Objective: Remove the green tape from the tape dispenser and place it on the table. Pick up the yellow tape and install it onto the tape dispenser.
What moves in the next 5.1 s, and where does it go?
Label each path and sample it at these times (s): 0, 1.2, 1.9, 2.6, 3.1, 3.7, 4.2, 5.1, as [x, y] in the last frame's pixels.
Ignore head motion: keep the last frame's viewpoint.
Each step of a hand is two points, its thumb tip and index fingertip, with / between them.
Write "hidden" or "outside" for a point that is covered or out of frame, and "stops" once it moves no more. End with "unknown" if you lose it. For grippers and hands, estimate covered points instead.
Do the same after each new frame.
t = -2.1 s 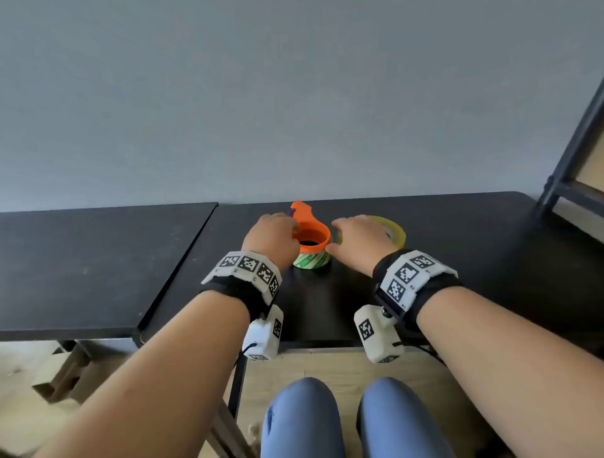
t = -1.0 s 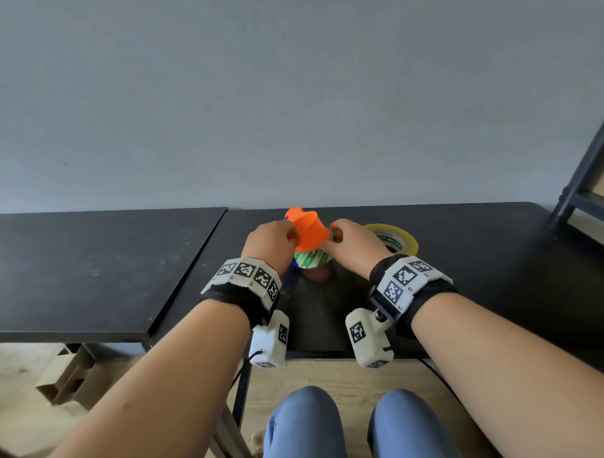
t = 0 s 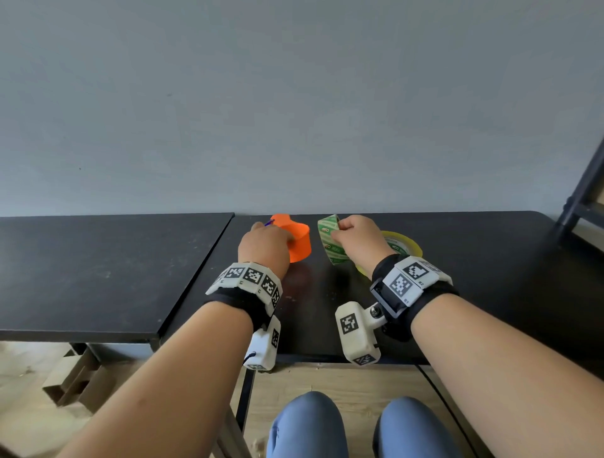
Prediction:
orange and blue tape dispenser: [295, 239] [287, 246] [287, 246] [282, 232] [315, 234] [301, 254] [315, 261] [330, 263]
green printed tape roll: [332, 239] [462, 251] [474, 256] stops
yellow tape roll: [396, 248] [406, 259] [389, 257] [394, 249] [394, 252] [394, 252] [389, 257] [384, 244]
left hand: [279, 245]/[287, 236] [396, 238]/[405, 225] [350, 238]/[358, 226] [300, 266]/[304, 271] [292, 216]/[295, 214] [270, 256]/[271, 239] [297, 249]/[295, 229] [314, 236]/[317, 223]
right hand: [337, 233]/[337, 237] [476, 249]/[464, 247] [404, 248]/[400, 239] [356, 256]/[354, 246] [340, 243]/[346, 234] [336, 255]/[328, 249] [368, 246]/[362, 232] [379, 256]/[373, 251]

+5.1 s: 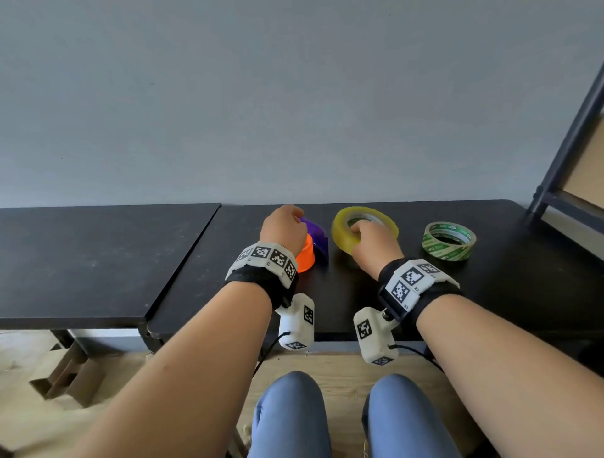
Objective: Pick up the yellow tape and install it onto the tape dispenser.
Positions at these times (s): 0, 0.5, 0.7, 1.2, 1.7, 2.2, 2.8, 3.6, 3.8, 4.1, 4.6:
orange and blue tape dispenser: [310, 246] [298, 252] [298, 252] [298, 252] [298, 252] [291, 235] [292, 235] [319, 214] [337, 212] [341, 204] [341, 177]
yellow tape roll: [364, 229] [338, 198] [319, 205] [287, 222] [285, 233] [293, 248] [294, 251] [320, 227] [331, 223] [340, 220] [342, 197]
left hand: [296, 223]/[300, 210] [322, 197]/[312, 197] [296, 197]/[302, 200] [253, 210]/[259, 217] [272, 234]/[266, 228] [273, 230]/[270, 224] [271, 245]/[280, 243] [299, 212]/[307, 218] [313, 201]/[318, 207] [329, 197]/[331, 197] [333, 184]/[333, 179]
right hand: [359, 241]/[354, 236] [325, 217]/[321, 202] [335, 205]/[328, 188] [269, 252]/[302, 204] [271, 256]/[300, 217] [283, 266]/[303, 232] [287, 270]/[287, 249] [319, 224]/[316, 215] [334, 220]/[328, 219] [346, 195]/[345, 213] [346, 176]/[342, 188]

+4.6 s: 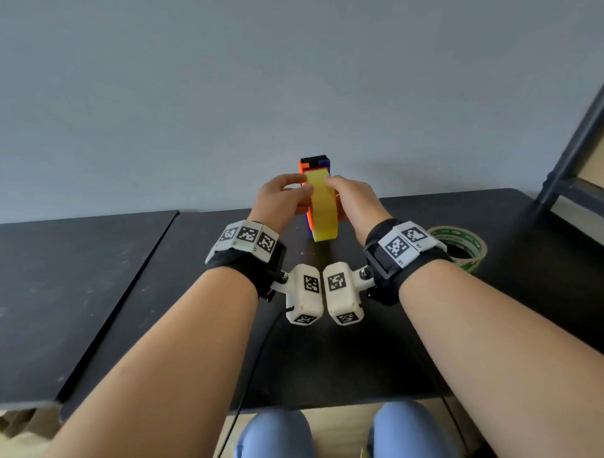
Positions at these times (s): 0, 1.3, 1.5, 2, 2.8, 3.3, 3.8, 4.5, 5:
orange and blue tape dispenser: [315, 192] [307, 188] [308, 191] [308, 193] [310, 209] stops
left hand: [308, 188]/[309, 181] [313, 183]/[307, 179] [309, 180]/[308, 181] [321, 199]/[311, 180] [317, 195]/[309, 181] [309, 182]/[300, 177] [319, 192]/[309, 182] [319, 191]/[308, 184] [306, 179]/[298, 178]
right hand: [324, 178]/[321, 192] [324, 181]/[324, 187] [318, 188]/[324, 193] [322, 186]/[323, 189] [325, 189]/[320, 195] [323, 201]/[328, 199] [325, 193]/[323, 197] [323, 195]/[325, 192] [324, 200]/[325, 201]

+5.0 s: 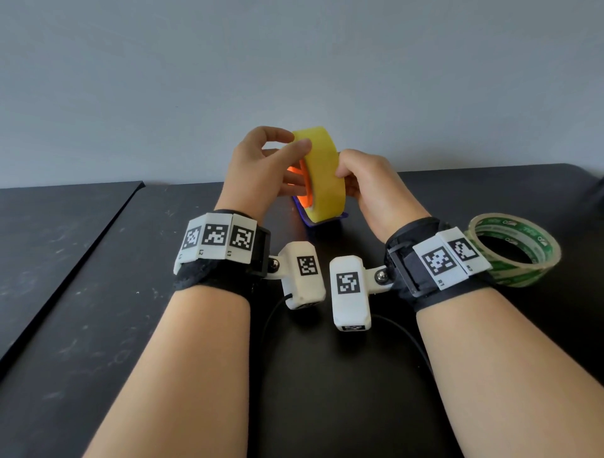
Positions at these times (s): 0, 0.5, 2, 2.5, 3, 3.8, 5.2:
left hand: [306, 142]/[295, 140] [321, 165]/[302, 132] [308, 145]/[311, 126] [319, 166]/[310, 127] [308, 146]/[311, 124] [308, 145]/[308, 123] [304, 149]/[308, 127]

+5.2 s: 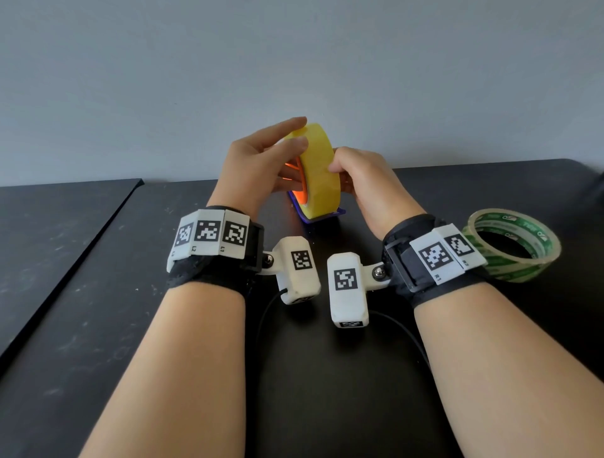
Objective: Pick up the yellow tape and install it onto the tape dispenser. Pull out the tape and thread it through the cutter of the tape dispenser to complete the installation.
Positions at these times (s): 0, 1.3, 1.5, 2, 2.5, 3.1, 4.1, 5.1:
orange and blue tape dispenser: [302, 189] [303, 191] [302, 190] [301, 196] [307, 237] [299, 198] [301, 180] [318, 184]
yellow tape roll: [317, 171] [319, 173] [318, 173] [314, 178] [321, 213] [326, 232] [320, 236] [321, 243]
left hand: [303, 144]/[307, 122] [302, 136]/[309, 123] [300, 136]/[306, 123] [296, 158]/[279, 130] [299, 183]/[310, 186] [299, 213]/[303, 218] [305, 207]/[315, 220] [342, 241]/[338, 228]
right hand: [323, 163]/[324, 171] [324, 156]/[320, 171] [324, 157]/[318, 171] [324, 163]/[323, 148] [334, 196]/[325, 181] [345, 207]/[328, 192] [337, 194]/[332, 194] [339, 194]/[332, 194]

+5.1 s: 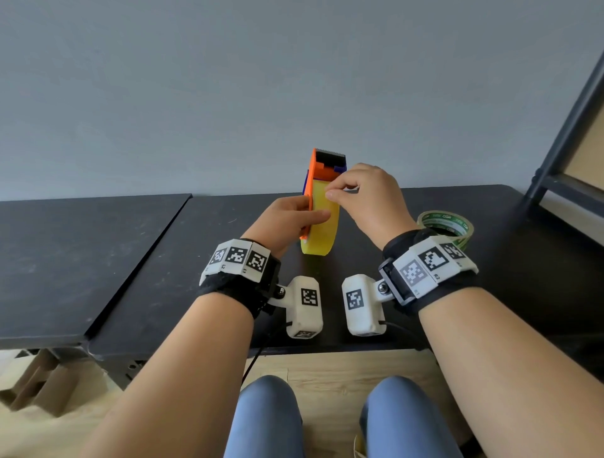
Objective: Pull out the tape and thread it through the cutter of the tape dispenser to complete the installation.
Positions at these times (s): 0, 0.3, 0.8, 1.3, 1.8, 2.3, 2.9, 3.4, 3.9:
orange and blue tape dispenser: [318, 184] [319, 184] [319, 184] [324, 185] [328, 188] [326, 187] [332, 187] [334, 187] [341, 194]
left hand: [331, 213]/[330, 212] [333, 214]/[334, 211] [333, 214]/[336, 211] [335, 222]/[337, 211] [331, 218]/[332, 216] [348, 207]/[333, 212] [344, 210]/[321, 188] [341, 212]/[324, 197] [339, 210]/[327, 203]
right hand: [329, 188]/[326, 190] [338, 183]/[333, 190] [332, 187]/[327, 192] [349, 170]/[346, 177] [357, 165]/[339, 163] [342, 165]/[337, 168] [353, 166]/[347, 171] [362, 167]/[359, 172] [363, 159]/[366, 165]

